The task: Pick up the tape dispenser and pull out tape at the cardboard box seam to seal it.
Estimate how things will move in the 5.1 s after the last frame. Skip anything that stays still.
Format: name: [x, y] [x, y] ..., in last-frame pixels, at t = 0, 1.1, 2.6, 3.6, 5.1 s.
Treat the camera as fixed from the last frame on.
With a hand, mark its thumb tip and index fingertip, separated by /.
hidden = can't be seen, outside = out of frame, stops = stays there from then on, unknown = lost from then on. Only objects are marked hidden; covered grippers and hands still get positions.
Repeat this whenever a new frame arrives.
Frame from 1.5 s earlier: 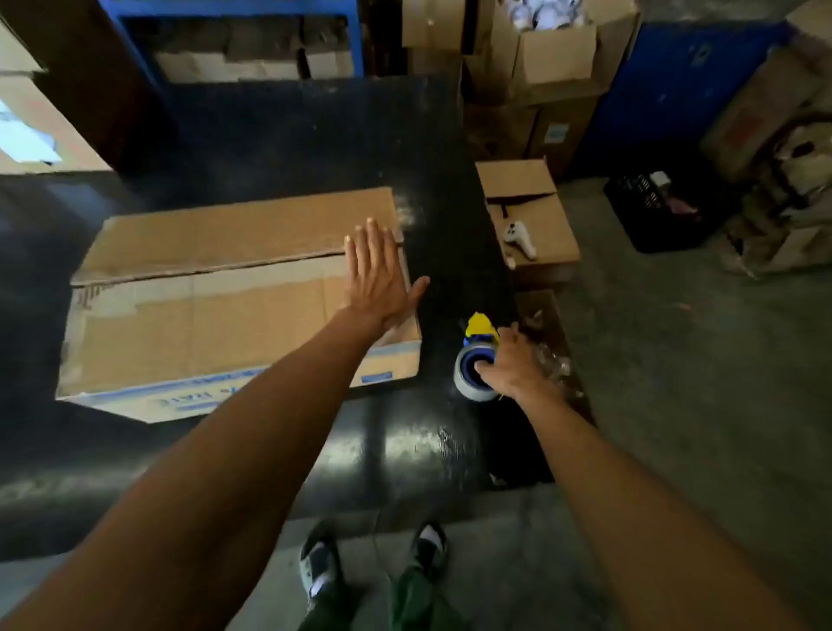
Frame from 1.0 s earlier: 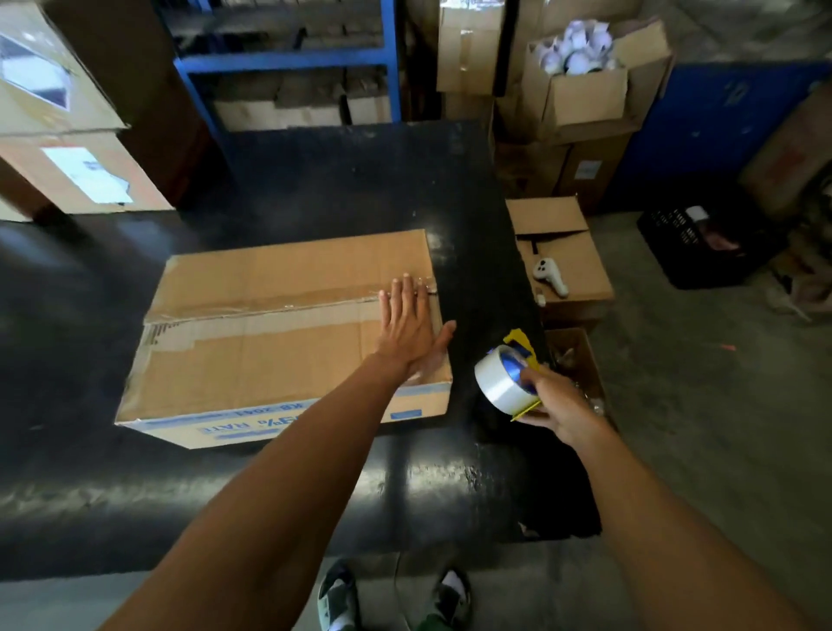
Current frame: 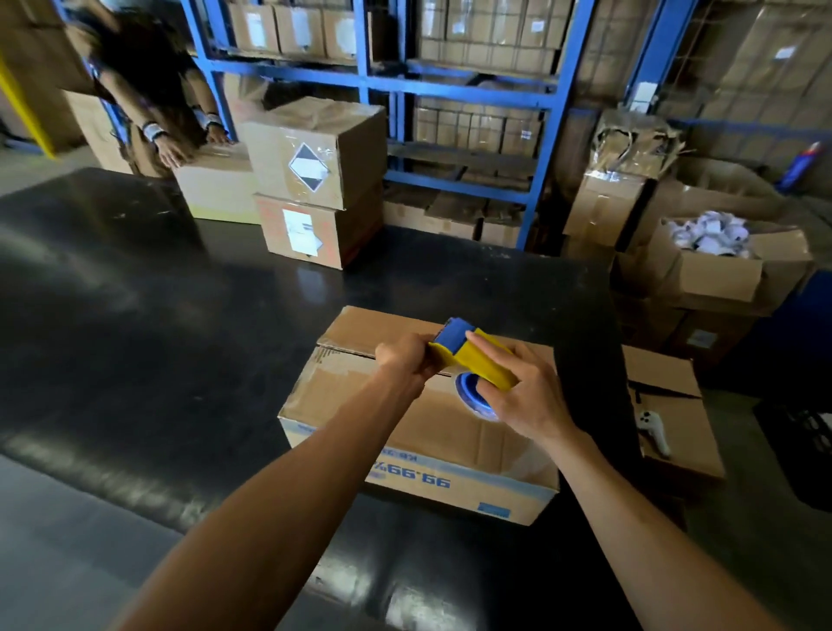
yellow and blue tape dispenser: [474, 366] [387, 346] [449, 361] [533, 384] [584, 433]
left hand: [436, 346]/[435, 344] [309, 345]/[305, 341] [377, 321]/[356, 304] [443, 346]/[414, 328] [567, 383]/[509, 351]
right hand: [481, 379]/[475, 331] [378, 352]/[372, 330] [439, 364]/[428, 350] [525, 389]/[507, 372] [584, 451]/[576, 438]

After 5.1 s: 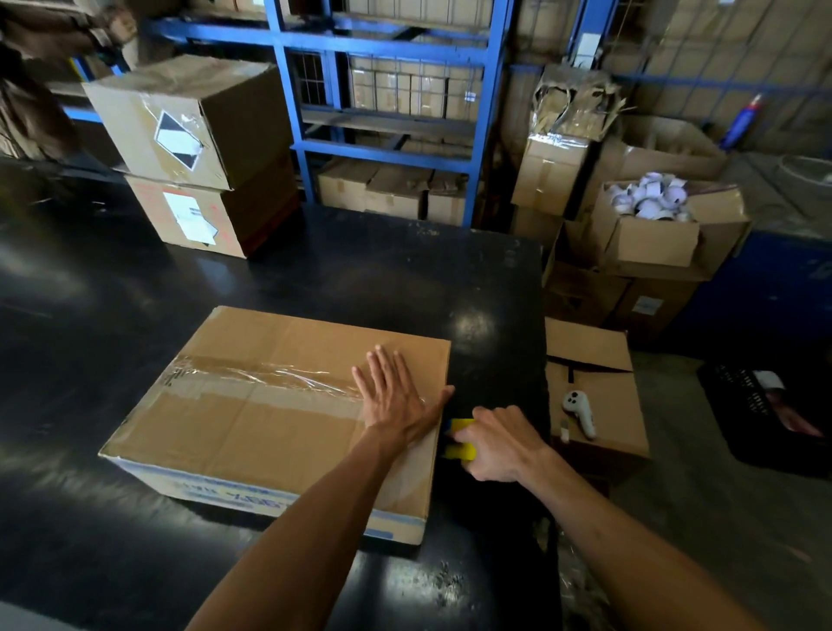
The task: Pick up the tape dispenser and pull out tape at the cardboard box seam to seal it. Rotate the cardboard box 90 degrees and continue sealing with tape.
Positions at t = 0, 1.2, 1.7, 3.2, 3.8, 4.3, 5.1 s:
yellow and blue tape dispenser: [468, 440] [434, 473] [288, 474] [352, 542] [353, 539] [416, 551] [485, 564]
long cardboard box with blue print: [286, 414] [375, 414] [383, 410] stops
left hand: [449, 385]/[393, 349] [415, 487]/[427, 455] [275, 400]/[307, 419] [250, 494]/[250, 487] [296, 516]/[321, 475] [301, 511]/[327, 464] [394, 531]/[415, 472]
right hand: [464, 462]/[461, 445] [421, 454]/[443, 413] [273, 504]/[284, 434] [343, 568]/[332, 504] [347, 567]/[333, 502] [415, 607]/[401, 535] [491, 610]/[466, 546]

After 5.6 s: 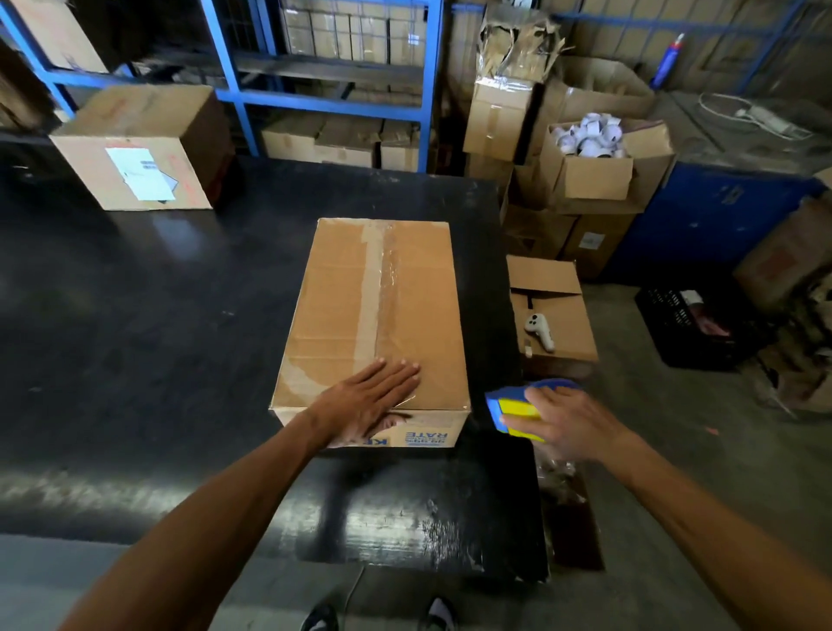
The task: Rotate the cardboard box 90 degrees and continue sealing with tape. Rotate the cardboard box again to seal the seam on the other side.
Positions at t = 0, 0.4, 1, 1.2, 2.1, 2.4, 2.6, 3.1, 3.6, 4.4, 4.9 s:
yellow and blue tape dispenser: [525, 411] [501, 394] [516, 345] [503, 336] [491, 313] [512, 317] [494, 317] [449, 338] [397, 363] [388, 383] [382, 383]
long cardboard box with blue print: [374, 328] [374, 328] [355, 333] [342, 342] [315, 347] [319, 341] [365, 338] [368, 327] [361, 320] stops
left hand: [403, 416]/[414, 373] [475, 418]/[466, 370] [422, 408]/[387, 352] [330, 413]/[304, 336] [463, 363]/[397, 326] [434, 398]/[401, 334] [352, 431]/[368, 359] [349, 406]/[352, 355] [325, 345]/[351, 363] [256, 375]/[262, 382] [256, 382]/[258, 379]
right hand: [540, 448]/[510, 415] [510, 430]/[490, 396] [507, 347]/[508, 315] [493, 331]/[496, 300] [478, 299]/[487, 272] [501, 302]/[509, 276] [479, 303]/[488, 280] [433, 326]/[438, 297] [392, 380]/[394, 331] [388, 416]/[366, 372] [380, 414]/[359, 380]

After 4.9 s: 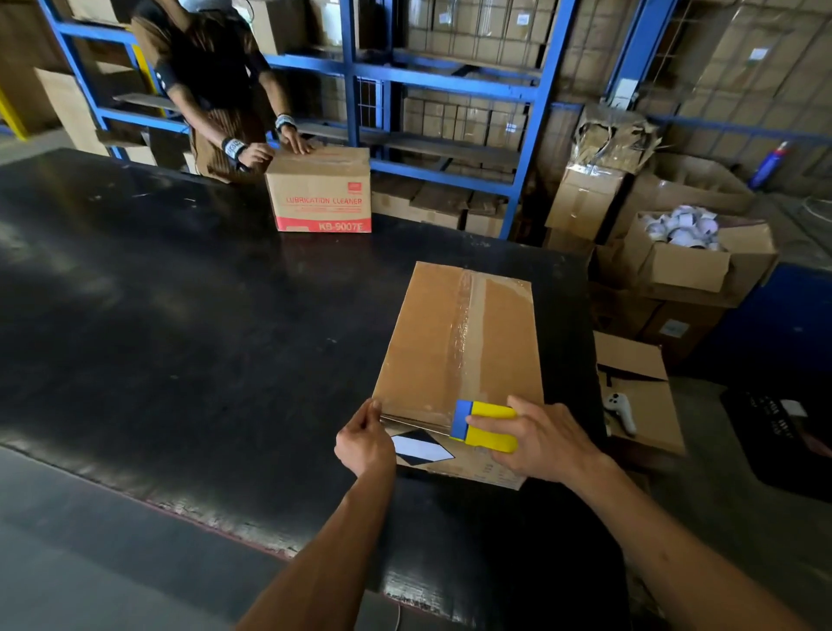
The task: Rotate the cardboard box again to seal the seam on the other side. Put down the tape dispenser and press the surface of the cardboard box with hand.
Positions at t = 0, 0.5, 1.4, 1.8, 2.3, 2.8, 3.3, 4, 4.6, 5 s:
yellow and blue tape dispenser: [491, 427] [485, 423] [548, 437] [578, 447] [629, 455] [567, 469] [586, 484] [573, 491] stops
long cardboard box with blue print: [462, 367] [462, 367] [462, 367] [462, 367] [462, 367] [462, 367] [462, 367] [462, 367] [421, 358] [407, 345]
left hand: [372, 404]/[372, 402] [376, 413]/[363, 397] [419, 429]/[431, 391] [452, 439]/[465, 395] [496, 445]/[513, 415] [503, 444]/[517, 413] [555, 430]/[525, 383] [542, 428]/[487, 385] [363, 440]/[375, 367] [339, 391]/[347, 333]
right hand: [486, 456]/[468, 419] [479, 439]/[461, 404] [549, 468]/[529, 429] [581, 487]/[557, 441] [630, 483]/[601, 441] [575, 515]/[556, 470] [582, 467]/[577, 454] [562, 401]/[576, 385] [428, 387]/[447, 370] [420, 380]/[445, 346]

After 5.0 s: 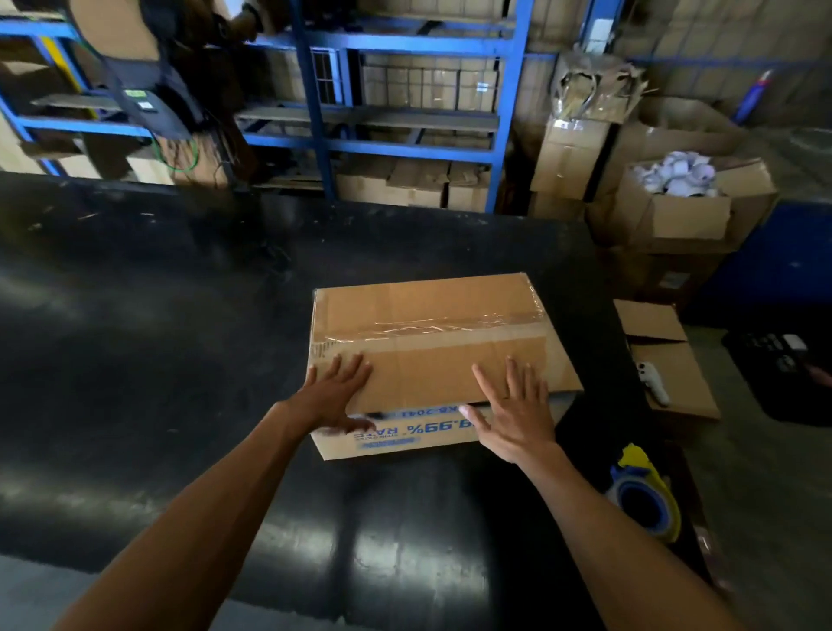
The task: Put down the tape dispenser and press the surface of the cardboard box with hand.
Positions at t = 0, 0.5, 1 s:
long cardboard box with blue print: [439, 362] [450, 345] [444, 342]
left hand: [372, 428]/[367, 357] [369, 387]/[381, 329] [376, 379]/[376, 325]
right hand: [464, 402]/[484, 358] [458, 389]/[483, 351] [452, 387]/[483, 348]

